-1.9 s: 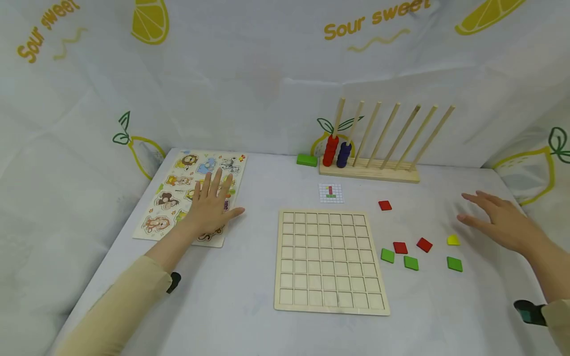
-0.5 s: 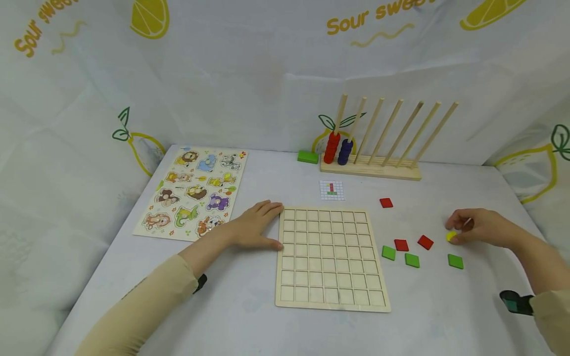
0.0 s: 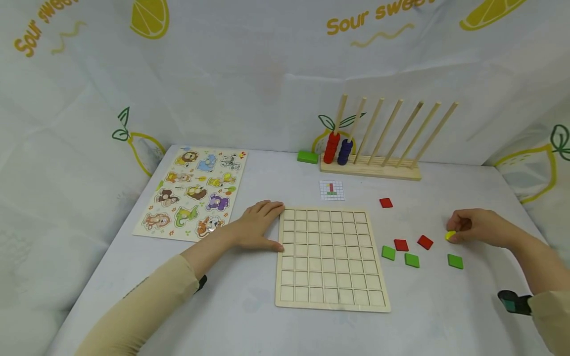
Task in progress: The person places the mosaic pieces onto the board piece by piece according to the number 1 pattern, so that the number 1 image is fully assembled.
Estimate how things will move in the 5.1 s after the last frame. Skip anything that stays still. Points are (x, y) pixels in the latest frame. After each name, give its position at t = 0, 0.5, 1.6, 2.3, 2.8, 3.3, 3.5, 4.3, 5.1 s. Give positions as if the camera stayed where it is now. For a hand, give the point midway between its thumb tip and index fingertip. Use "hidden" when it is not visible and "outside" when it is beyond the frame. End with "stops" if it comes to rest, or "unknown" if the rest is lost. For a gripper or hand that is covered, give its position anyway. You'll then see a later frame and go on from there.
yellow mosaic tile: (451, 235) (451, 234) (386, 211) (342, 210) (323, 213) (313, 224) stops
right hand: (456, 238) (456, 238) (392, 215) (350, 211) (331, 214) (320, 222) (319, 224) (320, 226) (338, 208)

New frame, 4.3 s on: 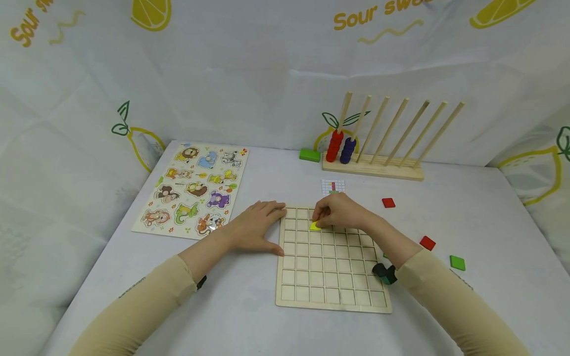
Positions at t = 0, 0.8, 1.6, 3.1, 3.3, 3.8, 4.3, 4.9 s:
red square mosaic tile: (388, 203) (388, 203) (388, 203) (387, 200) (387, 199) (380, 198) (362, 201) (342, 213)
right hand: (322, 225) (341, 208) (383, 192) (393, 202) (393, 201) (388, 196) (370, 199) (350, 210)

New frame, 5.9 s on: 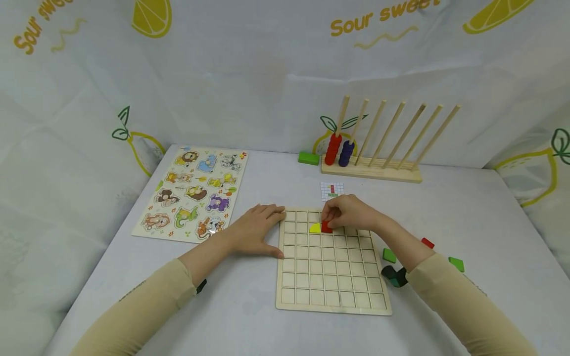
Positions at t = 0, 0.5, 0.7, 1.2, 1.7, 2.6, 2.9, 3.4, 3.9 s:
right hand: (334, 225) (334, 227) (333, 227) (333, 227) (333, 227) (370, 215) (382, 218) (399, 233) (406, 244)

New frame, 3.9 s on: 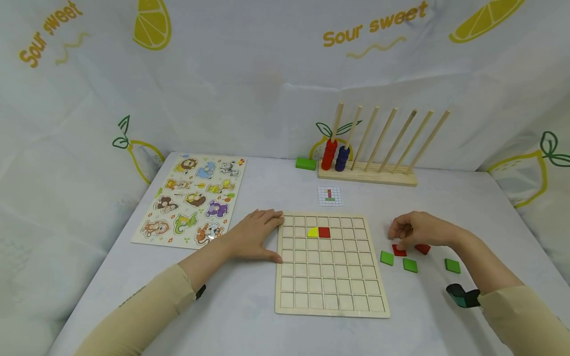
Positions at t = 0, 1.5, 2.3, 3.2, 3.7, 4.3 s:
red square mosaic tile: (399, 250) (392, 239) (369, 234) (342, 233) (329, 236) (326, 242)
right hand: (402, 246) (398, 237) (375, 232) (347, 231) (335, 235) (333, 241)

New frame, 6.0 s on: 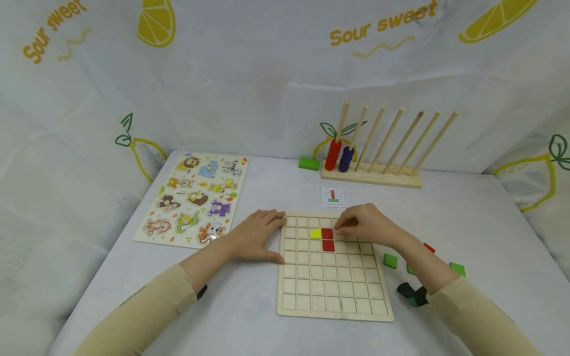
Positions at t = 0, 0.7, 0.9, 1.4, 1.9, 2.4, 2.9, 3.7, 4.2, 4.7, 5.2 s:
red square mosaic tile: (429, 248) (429, 248) (429, 248) (429, 248) (429, 248) (428, 251) (424, 249) (423, 238) (416, 232) (401, 229) (378, 232)
right hand: (344, 234) (388, 218) (401, 221) (422, 231) (434, 242) (435, 251) (433, 252) (431, 243) (422, 233) (406, 229) (384, 232)

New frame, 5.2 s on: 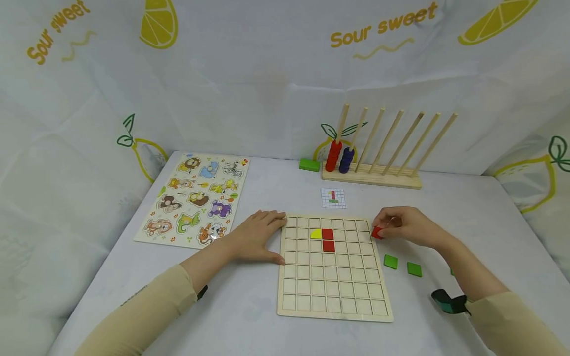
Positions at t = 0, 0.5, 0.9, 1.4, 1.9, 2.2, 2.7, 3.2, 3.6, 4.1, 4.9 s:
red square mosaic tile: (378, 232) (355, 237) (338, 244) (330, 254) (330, 257) stops
right hand: (384, 232) (361, 236) (344, 243) (338, 254) (339, 258) (339, 260) (338, 260) (347, 245) (362, 237) (387, 243) (399, 261)

